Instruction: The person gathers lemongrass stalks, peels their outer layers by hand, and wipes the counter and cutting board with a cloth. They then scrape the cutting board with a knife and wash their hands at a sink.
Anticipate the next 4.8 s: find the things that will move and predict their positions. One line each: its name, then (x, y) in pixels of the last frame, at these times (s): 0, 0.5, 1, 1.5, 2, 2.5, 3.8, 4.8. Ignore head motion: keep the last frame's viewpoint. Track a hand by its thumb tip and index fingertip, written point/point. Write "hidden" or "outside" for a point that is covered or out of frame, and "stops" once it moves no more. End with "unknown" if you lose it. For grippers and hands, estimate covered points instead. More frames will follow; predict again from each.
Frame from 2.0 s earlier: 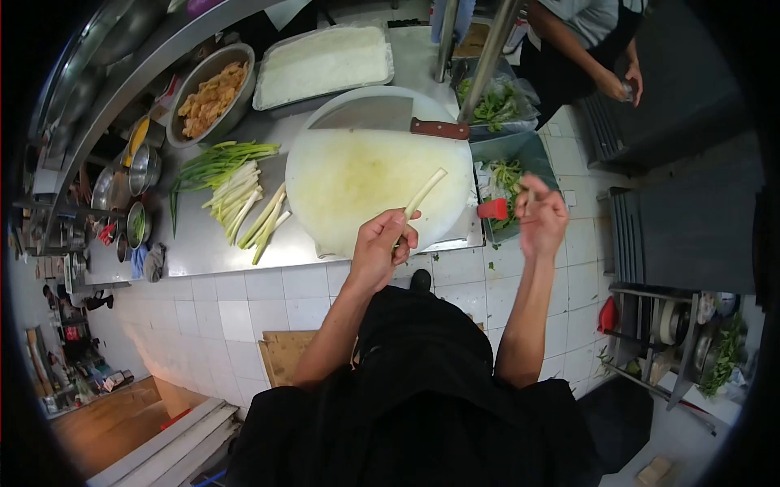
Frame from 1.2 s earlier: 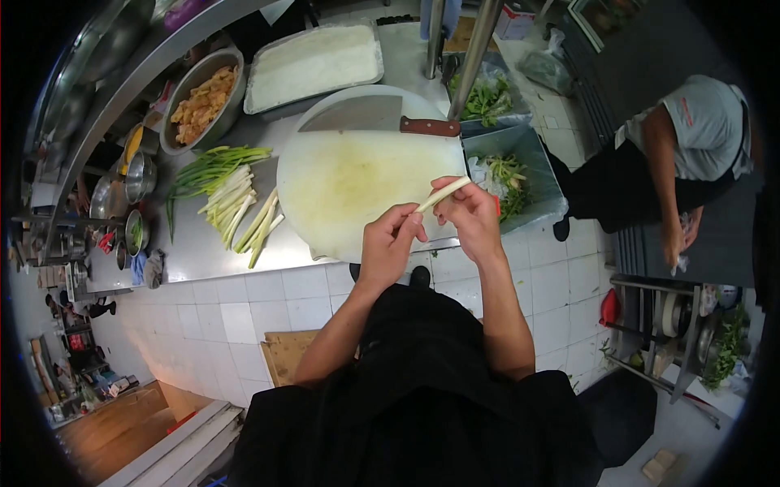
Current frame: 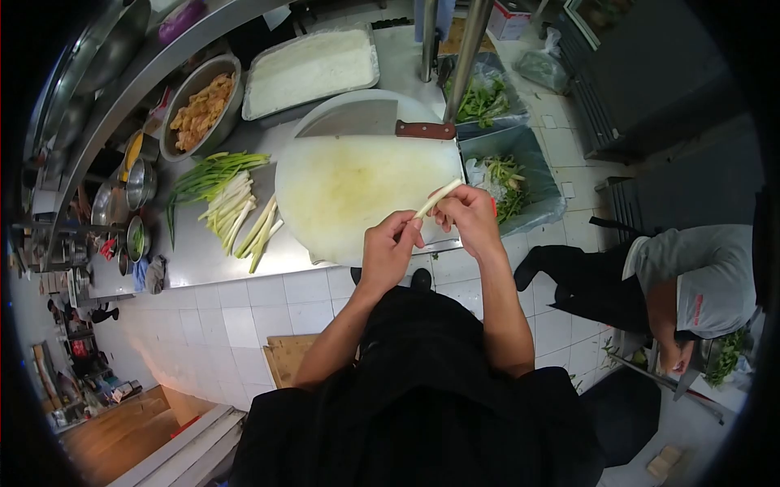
thin pale lemongrass stalk: (435, 201) (425, 214) (426, 222) (422, 237) (334, 261) (256, 218) hidden hidden
short pale lemongrass stalk: hidden hidden hidden hidden hidden hidden (231, 220) (222, 207)
left hand: (418, 221)/(423, 219) (411, 220)/(426, 232) (409, 227)/(424, 241) (405, 241)/(419, 261) (308, 268)/(316, 264) (269, 248)/(250, 234) (228, 244)/(220, 234) (221, 215)/(229, 206)
right hand: (439, 200)/(434, 201) (470, 187)/(465, 183) (448, 197)/(440, 194) (438, 217)/(427, 210) (549, 157)/(548, 146) (480, 163)/(478, 141) (250, 210)/(247, 204) (249, 166)/(246, 162)

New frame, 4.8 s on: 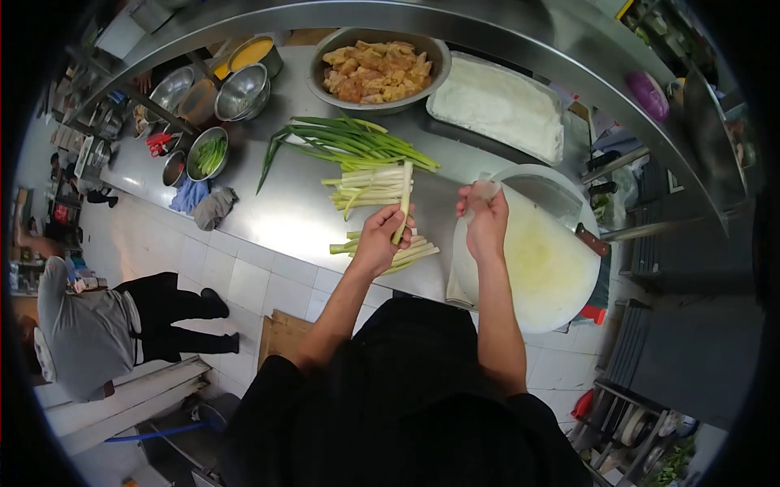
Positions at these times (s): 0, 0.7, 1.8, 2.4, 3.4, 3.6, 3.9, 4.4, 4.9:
short pale lemongrass stalk: (403, 205) (417, 210) (399, 214) (411, 213) (404, 204) (405, 201) (416, 199) (401, 220) (391, 223)
left hand: (401, 213)/(412, 208) (419, 233)/(425, 220) (391, 226)/(398, 218) (405, 231)/(406, 214) (390, 226)/(394, 213) (395, 223)/(398, 208) (401, 218)/(403, 209) (390, 231)/(392, 223) (388, 231)/(388, 217)
right hand: (474, 190)/(472, 184) (427, 217)/(433, 223) (479, 197)/(480, 195) (421, 212)/(420, 214) (413, 202)/(409, 205) (412, 198)/(409, 208) (420, 191)/(414, 201) (416, 223)/(412, 207) (408, 222)/(408, 214)

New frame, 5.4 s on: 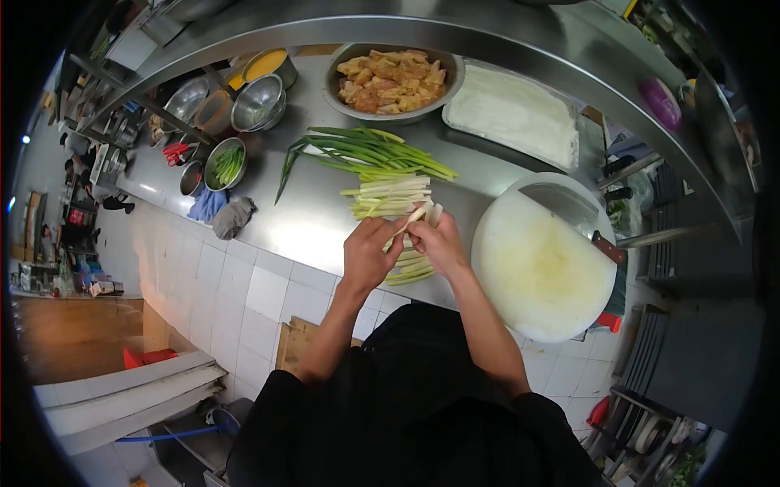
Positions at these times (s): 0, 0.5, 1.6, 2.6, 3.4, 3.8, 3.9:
short pale lemongrass stalk: (407, 224) (421, 215) (448, 233) (426, 223) (425, 234) stops
pale lemongrass stalk: hidden hidden hidden hidden (390, 174) (450, 224) (441, 247)
left hand: (399, 236)/(405, 218) (405, 239)/(410, 225) (412, 241)/(414, 232) (391, 240)/(394, 232) (382, 187)/(384, 176) (430, 240)/(434, 235) (431, 264)/(432, 254)
right hand: (414, 225)/(411, 219) (425, 223)/(422, 224) (427, 229)/(427, 230) (696, 304)/(697, 304) (654, 285)/(658, 275) (438, 228)/(435, 216) (443, 234)/(441, 229)

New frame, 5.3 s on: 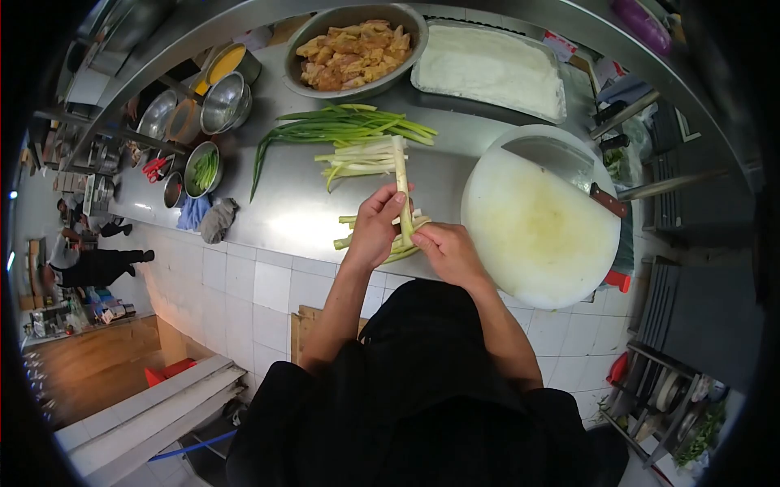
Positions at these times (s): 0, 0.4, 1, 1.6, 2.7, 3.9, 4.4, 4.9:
pale lemongrass stalk: (402, 191) (417, 198) (418, 187) (436, 195) (404, 184) (423, 189) (443, 195) (416, 186)
strip of lemongrass peel: hidden hidden hidden hidden hidden (455, 195) (462, 209) (496, 184)
left hand: (399, 193)/(411, 187) (414, 200)/(427, 195) (428, 208)/(424, 195) (438, 222)/(444, 198) (397, 210)/(404, 192) (417, 217)/(410, 199) (422, 220)/(427, 209) (400, 207)/(411, 212)
right hand: (415, 237)/(422, 240) (424, 243)/(429, 247) (426, 226)/(437, 227) (441, 223)/(441, 225) (403, 232)/(416, 230) (435, 197)/(437, 194) (450, 196)/(447, 196) (509, 178)/(507, 177)

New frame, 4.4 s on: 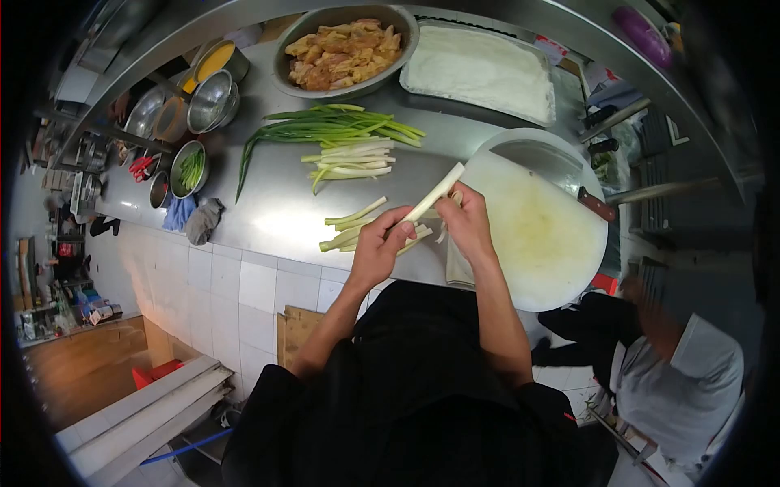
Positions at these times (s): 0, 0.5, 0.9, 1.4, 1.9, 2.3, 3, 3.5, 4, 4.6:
pale lemongrass stalk: (430, 198) (403, 189) (387, 188) (366, 221) hidden hidden hidden hidden hidden hidden
strip of lemongrass peel: (448, 213) (484, 188) (435, 211) (402, 184) (647, 232) (643, 247) hidden hidden hidden hidden
left hand: (409, 224)/(414, 213) (386, 210)/(397, 216) (372, 203)/(391, 215) (347, 235)/(346, 219) (383, 210)/(380, 210) (375, 199)/(375, 198) (380, 202)/(384, 197) (534, 287)/(549, 280) (525, 334)/(532, 338) (349, 228)/(347, 205)
right hand: (437, 199)/(434, 199) (497, 182)/(495, 181) (454, 200)/(452, 199) (408, 192)/(407, 193) (633, 227)/(633, 224) (645, 254)/(648, 255) (647, 293)/(646, 286) (563, 259)/(535, 255) (656, 258)/(665, 248) (454, 318)/(451, 304)

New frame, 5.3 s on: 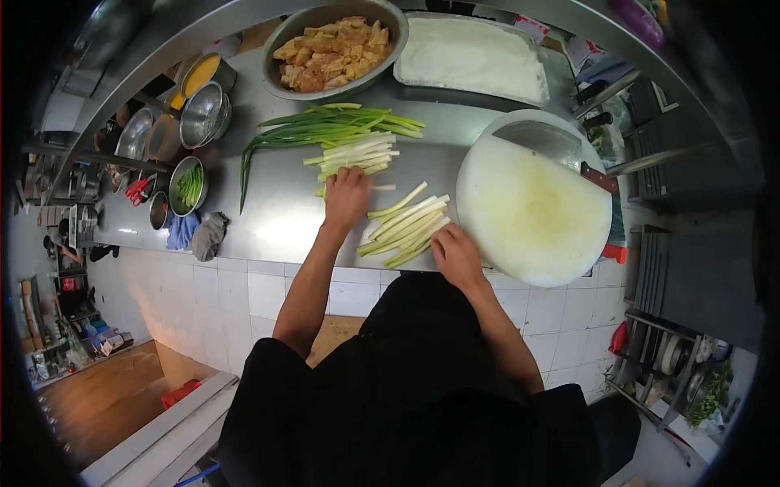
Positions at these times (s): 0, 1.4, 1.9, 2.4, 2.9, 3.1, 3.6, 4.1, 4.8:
thick yellow-green lemongrass stalk: (358, 189) (415, 216) (416, 198) (438, 190) (437, 197) (436, 198) (443, 196) (404, 198) (399, 185)
left hand: (365, 188)/(369, 178) (404, 214)/(419, 211) (409, 213)/(412, 200) (420, 227)/(430, 195) (417, 223)/(423, 193) (420, 225)/(424, 196) (408, 219)/(412, 203) (374, 220)/(380, 213) (384, 221)/(398, 210)
right hand: (437, 240)/(439, 239) (433, 184)/(434, 189) (419, 230)/(423, 226) (424, 224)/(425, 226) (421, 218)/(416, 220) (424, 220)/(417, 221) (438, 215)/(435, 218) (517, 168)/(517, 169) (441, 221)/(448, 226)

